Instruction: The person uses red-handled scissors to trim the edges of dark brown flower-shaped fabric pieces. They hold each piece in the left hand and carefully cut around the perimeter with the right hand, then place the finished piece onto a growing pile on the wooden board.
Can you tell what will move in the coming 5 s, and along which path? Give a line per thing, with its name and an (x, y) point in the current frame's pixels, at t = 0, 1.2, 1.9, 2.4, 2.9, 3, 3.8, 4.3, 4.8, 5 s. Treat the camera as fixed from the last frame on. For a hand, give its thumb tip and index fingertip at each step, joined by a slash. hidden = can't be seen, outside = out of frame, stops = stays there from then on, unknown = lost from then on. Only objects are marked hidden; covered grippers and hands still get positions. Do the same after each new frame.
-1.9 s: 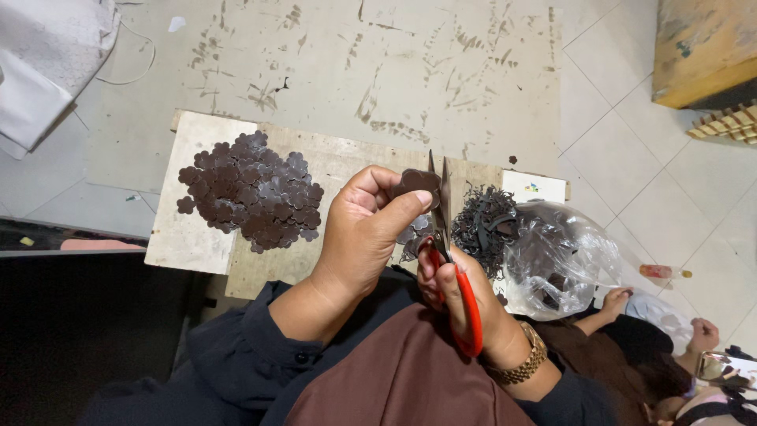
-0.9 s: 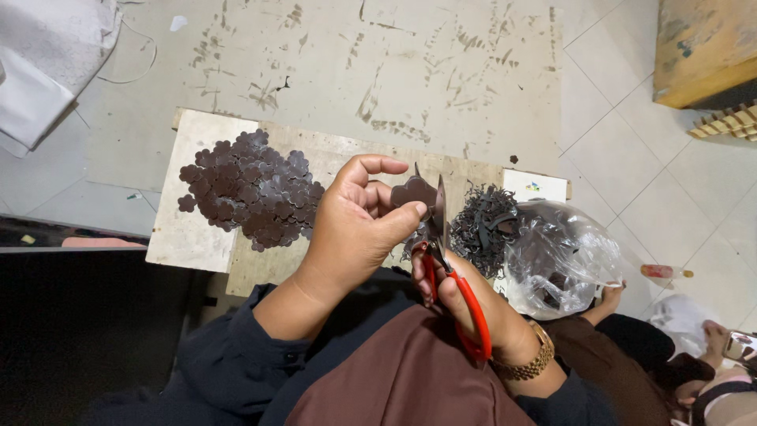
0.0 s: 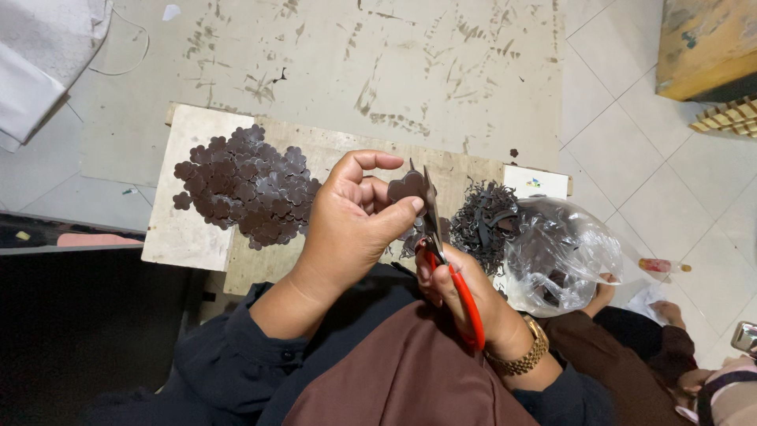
dark brown flower-shaped fabric piece: (408, 191) (426, 215) (425, 212) (417, 209) (410, 201) (408, 199) (396, 189) (402, 197) stops
left hand: (415, 203)/(399, 164) (426, 212)/(425, 212) (422, 213)/(418, 216) (415, 209)/(414, 210) (409, 198)/(409, 200) (407, 197)/(408, 196) (405, 195)/(404, 185) (410, 205)/(401, 185) (410, 205)/(393, 184) (413, 204)/(394, 187)
right hand: (440, 268)/(424, 279) (458, 281)/(407, 265) (450, 267)/(427, 277) (450, 266)/(427, 280) (442, 266)/(426, 280) (441, 266)/(427, 280) (436, 266)/(424, 281) (438, 280)/(403, 269) (431, 274)/(408, 273) (435, 272)/(403, 268)

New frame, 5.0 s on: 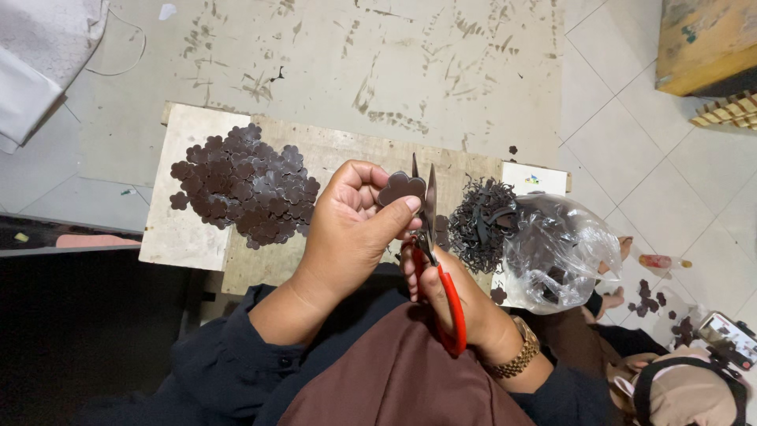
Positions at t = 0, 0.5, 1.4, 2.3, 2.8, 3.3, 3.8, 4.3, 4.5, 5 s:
dark brown flower-shaped fabric piece: (403, 192) (401, 191) (396, 190) (395, 192) (409, 209) (419, 214) (413, 209) (404, 205) (403, 205) (389, 201)
left hand: (410, 201)/(391, 185) (407, 200)/(390, 184) (396, 196)/(388, 188) (397, 197)/(388, 191) (412, 212)/(408, 210) (418, 215)/(414, 220) (412, 211)/(407, 214) (406, 206)/(407, 205) (404, 204)/(406, 207) (399, 201)/(398, 206)
right hand: (433, 269)/(401, 266) (434, 265)/(414, 278) (435, 268)/(419, 286) (433, 265)/(412, 278) (442, 282)/(399, 270) (449, 275)/(401, 270) (442, 265)/(419, 277) (439, 265)/(420, 279) (436, 266)/(421, 280) (431, 271)/(423, 286)

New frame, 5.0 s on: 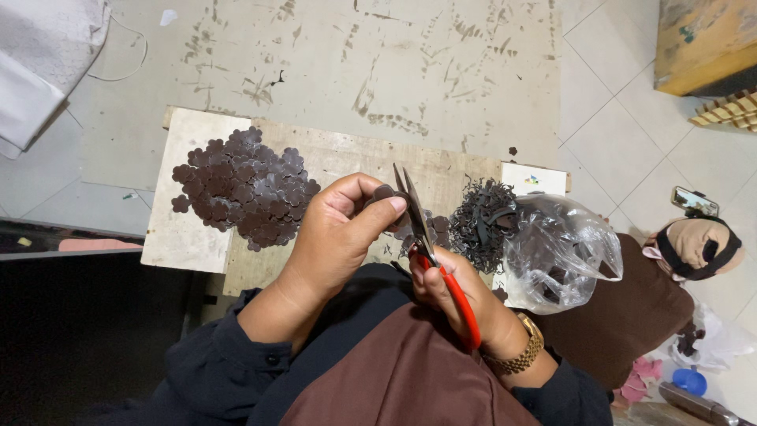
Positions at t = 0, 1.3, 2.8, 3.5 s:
left hand: (398, 202)/(397, 207) (401, 203)/(401, 205) (397, 210)/(384, 165) (396, 210)/(381, 166)
right hand: (431, 272)/(423, 287) (432, 270)/(412, 280) (426, 278)/(400, 271) (427, 286)/(400, 272)

